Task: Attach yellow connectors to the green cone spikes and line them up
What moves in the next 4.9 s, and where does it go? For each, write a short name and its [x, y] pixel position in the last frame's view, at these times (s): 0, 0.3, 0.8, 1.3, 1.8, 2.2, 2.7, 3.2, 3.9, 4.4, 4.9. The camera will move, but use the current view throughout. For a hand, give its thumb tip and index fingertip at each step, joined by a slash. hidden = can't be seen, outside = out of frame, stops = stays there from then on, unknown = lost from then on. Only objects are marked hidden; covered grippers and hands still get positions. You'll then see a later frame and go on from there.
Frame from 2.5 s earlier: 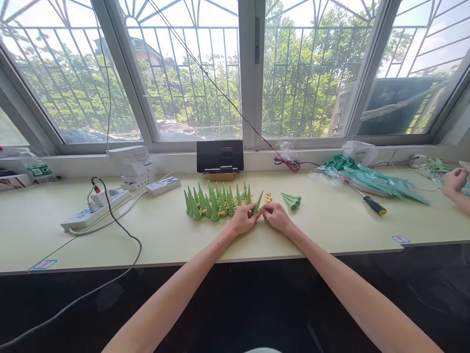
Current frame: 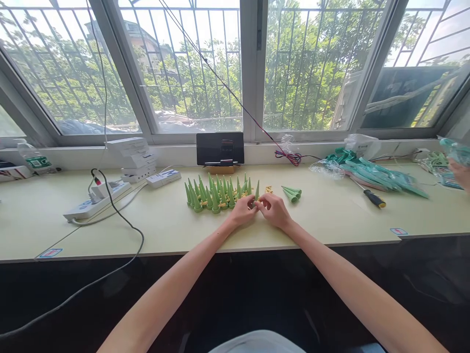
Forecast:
green cone spike: [257, 193] [256, 194] [257, 195] [256, 197] [255, 196] [255, 195] [257, 200] [255, 205] stops
small yellow connector cap: hidden hidden hidden hidden hidden hidden [267, 193] [267, 194] [260, 195] stops
left hand: [259, 206]/[255, 208] [261, 204]/[256, 202] [263, 204]/[258, 203] [261, 204]/[257, 199] [260, 203]/[255, 197] [260, 203]/[255, 197] [262, 206]/[258, 199] [263, 205]/[258, 204] [256, 195]/[256, 201] stops
right hand: [258, 203]/[261, 206] [262, 198]/[264, 204] [264, 196]/[265, 203] [269, 195]/[266, 198] [263, 199]/[257, 196] [264, 198]/[259, 197] [268, 195]/[265, 197] [268, 195]/[266, 198] [262, 199]/[260, 199] stops

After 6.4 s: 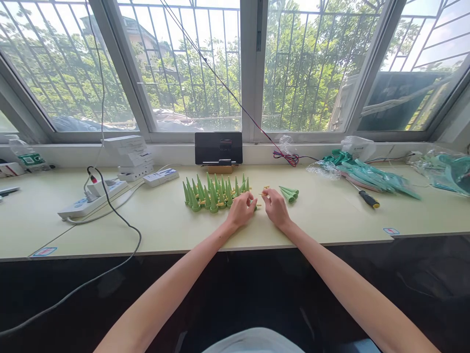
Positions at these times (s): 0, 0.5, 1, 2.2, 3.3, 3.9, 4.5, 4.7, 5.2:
green cone spike: [254, 206] [255, 206] [255, 200] [250, 191] stops
yellow connector: [259, 206] [260, 207] [261, 205] [257, 195] [256, 193] [257, 195] stops
left hand: [257, 200]/[254, 203] [258, 203]/[255, 205] [260, 205]/[255, 203] [255, 199]/[252, 190] [254, 198]/[250, 189] [255, 198]/[251, 191] stops

